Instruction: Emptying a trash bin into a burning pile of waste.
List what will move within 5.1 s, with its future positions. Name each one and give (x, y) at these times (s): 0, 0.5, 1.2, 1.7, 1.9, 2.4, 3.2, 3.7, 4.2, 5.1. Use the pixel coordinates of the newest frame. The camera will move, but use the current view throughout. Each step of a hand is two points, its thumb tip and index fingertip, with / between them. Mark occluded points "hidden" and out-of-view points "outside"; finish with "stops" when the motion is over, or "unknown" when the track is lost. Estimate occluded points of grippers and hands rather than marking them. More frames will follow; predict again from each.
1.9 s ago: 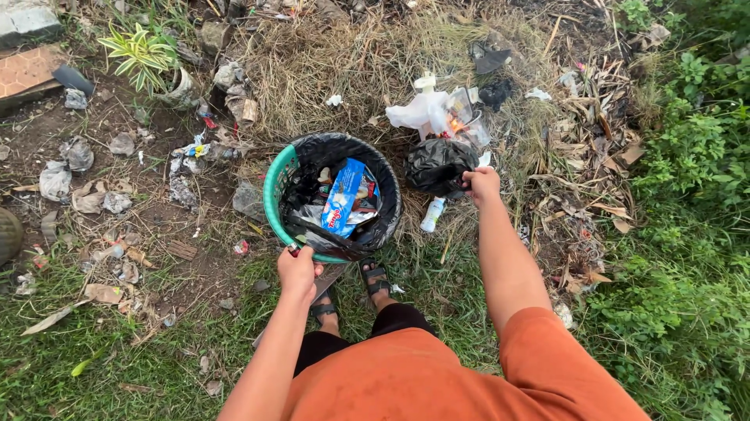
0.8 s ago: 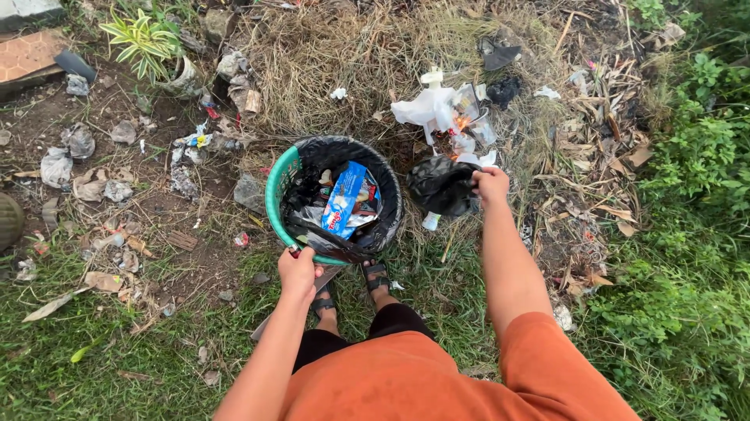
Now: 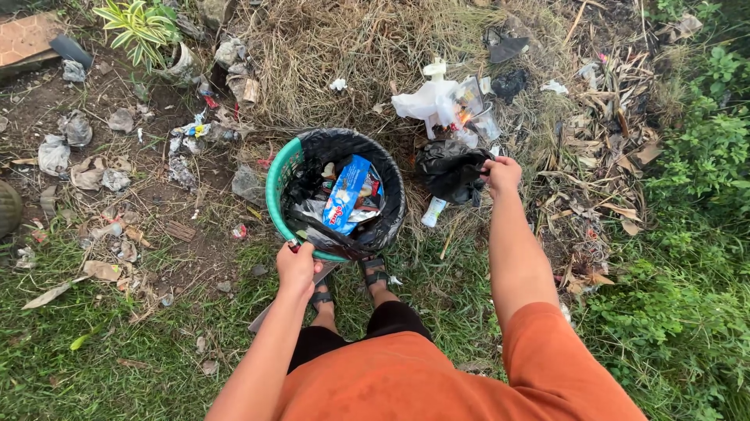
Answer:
green plastic waste basket: (335, 195) (337, 192) (336, 192) (341, 193) (340, 193) (350, 192) (453, 202) (511, 242) (567, 226) (611, 204)
small black plastic bag: (452, 171) (450, 169) (452, 169) (483, 165) (504, 164) (555, 156) (655, 91) (656, 91) (635, 61) (625, 60)
blue snack package: (346, 193) (348, 189) (348, 191) (354, 191) (351, 191) (359, 189) (463, 199) (520, 235) (574, 216) (618, 195)
black bin liner with scraps: (345, 192) (346, 189) (346, 190) (350, 191) (349, 191) (359, 189) (459, 198) (517, 236) (572, 219) (614, 198)
small lighter: (293, 246) (294, 243) (294, 243) (298, 242) (297, 242) (308, 237) (420, 258) (501, 306) (572, 287) (629, 268)
left hand: (311, 246)/(309, 246) (312, 243)/(309, 244) (313, 244)/(310, 243) (317, 243)/(314, 242) (316, 244)/(312, 242) (323, 238)/(323, 237) (433, 254)/(434, 251) (513, 297)/(512, 295) (583, 279)/(581, 279) (633, 256)/(633, 256)
right hand: (488, 160)/(495, 158) (488, 160)/(496, 158) (491, 158)/(502, 157) (545, 145)/(555, 144) (574, 142)/(585, 138) (662, 119)/(662, 118) (729, 39)/(727, 38) (722, 22)/(722, 18) outside (629, 15)/(629, 10)

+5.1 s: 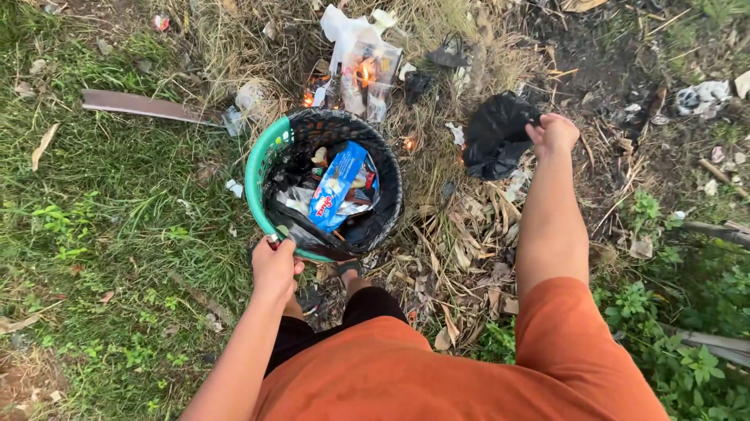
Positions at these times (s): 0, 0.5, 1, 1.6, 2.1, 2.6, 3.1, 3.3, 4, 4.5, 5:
green plastic waste basket: (323, 185) (337, 188) (348, 187) (344, 181) (303, 176) (225, 185) (190, 209) (180, 218) (160, 198) (171, 138) (167, 88)
small black plastic bag: (498, 136) (496, 140) (500, 144) (505, 154) stops
blue snack package: (339, 186) (351, 189) (361, 187) (357, 184) (319, 179) (245, 188) (212, 209) (200, 213) (235, 180) (262, 124) (329, 109)
clear and green plastic bag with black scrap: hidden hidden hidden hidden hidden hidden hidden hidden hidden (157, 150) (152, 91)
black bin liner with scraps: (332, 184) (345, 187) (356, 186) (352, 181) (311, 177) (234, 187) (198, 210) (187, 218) (167, 198) (178, 137) (173, 87)
small lighter: (273, 241) (286, 240) (296, 236) (288, 230) (238, 212) (161, 218) (133, 241) (120, 249) (107, 241) (119, 174) (110, 129)
left hand: (290, 239)/(290, 239) (304, 243)/(305, 238) (312, 241)/(315, 234) (306, 234)/(306, 230) (254, 220)/(253, 218) (179, 228)/(174, 227) (148, 248)/(143, 249) (137, 256)/(133, 257) (124, 248)/(122, 248) (135, 180)/(133, 182) (124, 133)/(123, 133)
right hand: (544, 114)/(550, 113) (537, 143)/(544, 138) (532, 159)/(541, 157) (560, 210)/(562, 210) (472, 265)/(478, 263) (299, 252)/(304, 244) (213, 253)/(216, 240) (169, 254)/(177, 240) (218, 208)/(223, 212) (257, 157)/(261, 157) (331, 127)/(341, 129)

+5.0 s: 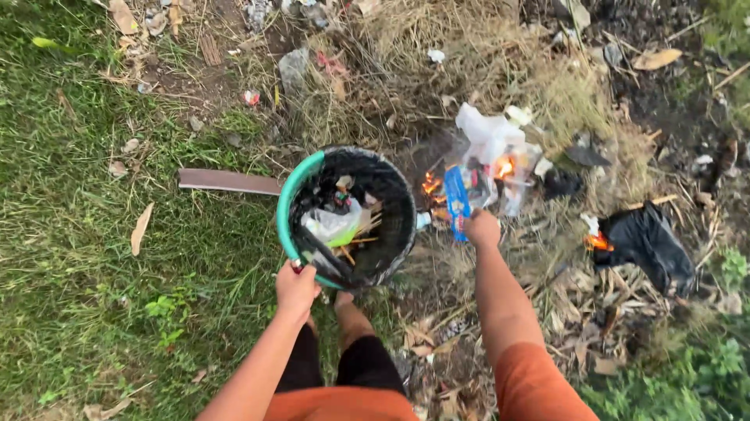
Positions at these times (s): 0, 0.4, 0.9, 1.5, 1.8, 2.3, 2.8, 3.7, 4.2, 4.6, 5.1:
green plastic waste basket: (347, 218) (299, 214) (170, 184) (155, 112) (246, 59) outside (365, 10) (370, 9) outside outside outside
clear and green plastic bag with black scrap: (333, 222) (305, 228) (233, 191) (235, 137) (281, 102) (334, 56) (356, 85) (375, 100) (416, 115) (428, 147) (340, 139)
black bin liner with scraps: (353, 216) (306, 213) (176, 186) (163, 114) (251, 61) outside (366, 15) (374, 8) outside outside (388, 5)
small lighter: (296, 265) (250, 260) (95, 208) (81, 134) (167, 63) outside outside outside outside outside outside
left hand: (310, 268)/(309, 269) (266, 262)/(264, 261) (109, 217)/(109, 215) (101, 145)/(94, 143) (176, 73)/(175, 72) outside outside outside outside outside outside
right hand: (464, 222)/(471, 221) (452, 235)/(454, 242) (297, 283)/(308, 281) (193, 182)/(203, 175) (251, 90)/(263, 90) (336, 11)/(342, 22) (350, 37)/(358, 42) (394, 29)/(393, 22) (393, 48)/(386, 39) (401, 101)/(405, 113) (392, 130)/(390, 133)

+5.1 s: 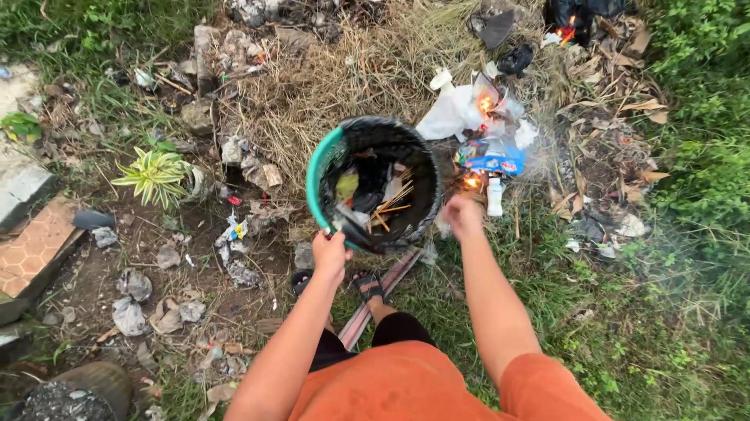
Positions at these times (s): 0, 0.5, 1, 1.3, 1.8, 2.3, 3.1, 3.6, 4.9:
green plastic waste basket: (374, 185) (268, 217) (268, 220) (290, 219) (315, 242) (312, 242) (369, 215) (395, 237) (565, 284)
clear and green plastic bag with black scrap: (406, 234) (370, 280) (370, 280) (370, 280) (370, 280) (384, 290) (530, 153) (512, 50) (520, 66)
crumpled black plastic bag: (370, 182) (267, 223) (269, 220) (293, 219) (320, 241) (314, 239) (366, 208) (393, 229) (558, 287)
black bin liner with scraps: (380, 184) (274, 214) (273, 219) (295, 219) (321, 242) (318, 243) (375, 214) (402, 234) (569, 282)
small lighter: (328, 233) hidden hidden hidden hidden hidden (323, 252) (384, 302) (535, 345)
left hand: (340, 234)/(340, 231) (263, 268)/(260, 266) (257, 269)/(254, 264) (271, 266)/(267, 262) (296, 281)/(294, 277) (286, 284)/(286, 280) (334, 257)/(334, 254) (396, 297)/(395, 294) (545, 343)/(546, 342)
right hand: (453, 199)/(456, 201) (396, 249)/(397, 246) (364, 272)/(368, 267) (399, 305)/(403, 302) (365, 294)/(365, 296) (392, 291)/(393, 292) (546, 149)/(550, 151) (529, 59)/(530, 53) (660, 296)/(654, 283)

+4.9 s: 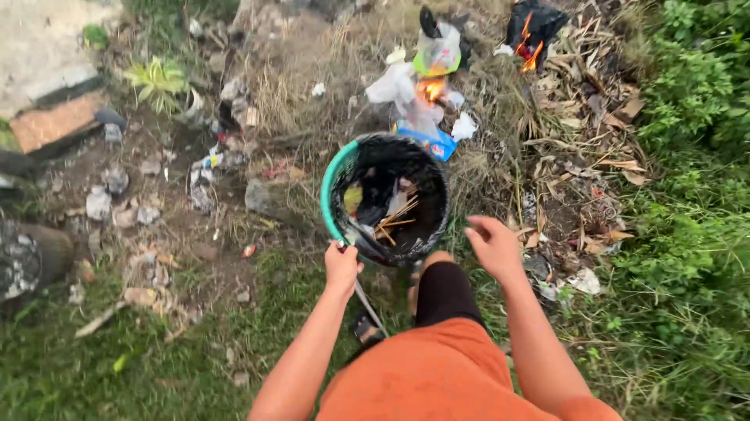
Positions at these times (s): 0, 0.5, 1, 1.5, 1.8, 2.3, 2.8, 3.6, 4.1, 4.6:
green plastic waste basket: (384, 199) (435, 175) (455, 154) (438, 146) (429, 151) (408, 153) (405, 168) (391, 220) (389, 258) (393, 252)
crumpled black plastic bag: (375, 196) (419, 171) (438, 153) (423, 153) (443, 109) outside (473, 53) (441, 98) stops
black bin liner with scraps: (389, 198) (439, 173) (459, 150) (441, 143) (433, 149) (411, 148) (409, 163) (395, 216) (392, 253) (397, 250)
small lighter: (341, 246) (400, 227) (431, 211) (412, 207) (408, 206) (406, 208) (413, 223) (397, 281) (385, 323) (387, 317)
left hand: (353, 249)/(352, 246) (409, 225)/(409, 226) (439, 208)/(439, 208) (423, 205)/(422, 204) (417, 203)/(416, 202) (419, 202)/(416, 202) (424, 218)/(420, 216) (408, 272)/(404, 271) (398, 315)/(396, 314) (398, 310)/(398, 311)
right hand: (468, 235)/(466, 223) (430, 228)/(430, 222) (455, 156)/(453, 152) (436, 154)/(434, 152) (458, 103)/(453, 99) (498, 9)/(495, 7) (483, 73)/(482, 74) (494, 122)/(494, 120) (443, 275)/(435, 266) (425, 287)/(418, 285)

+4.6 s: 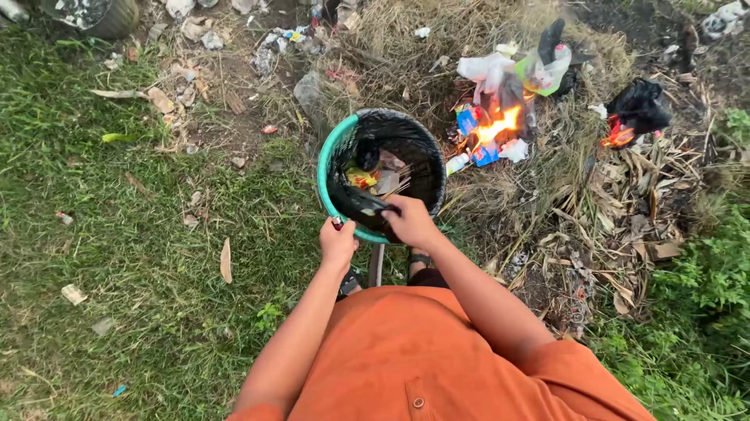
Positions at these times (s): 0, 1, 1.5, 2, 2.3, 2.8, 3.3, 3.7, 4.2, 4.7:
green plastic waste basket: (381, 177) (473, 165) (477, 117) (439, 138) (406, 143) (358, 177) (354, 177) (352, 181) (371, 203) (382, 218)
black bin liner with scraps: (386, 174) (515, 119) (542, 87) (562, 65) (571, 54) (534, 85) (532, 94) (524, 101) (511, 123) (511, 123)
small lighter: (337, 222) (414, 180) (416, 147) (397, 168) (369, 182) (331, 221) (325, 222) (318, 223) (330, 237) (350, 267)
left hand: (351, 224)/(349, 225) (421, 186)/(419, 184) (428, 155)/(423, 155) (408, 175)/(408, 174) (381, 186)/(379, 184) (345, 223)/(343, 224) (338, 222)/(338, 224) (333, 226)/(331, 229) (343, 239)/(339, 240) (365, 267)/(362, 268)
right hand: (385, 217)/(381, 211) (575, 60)/(575, 54) unknown

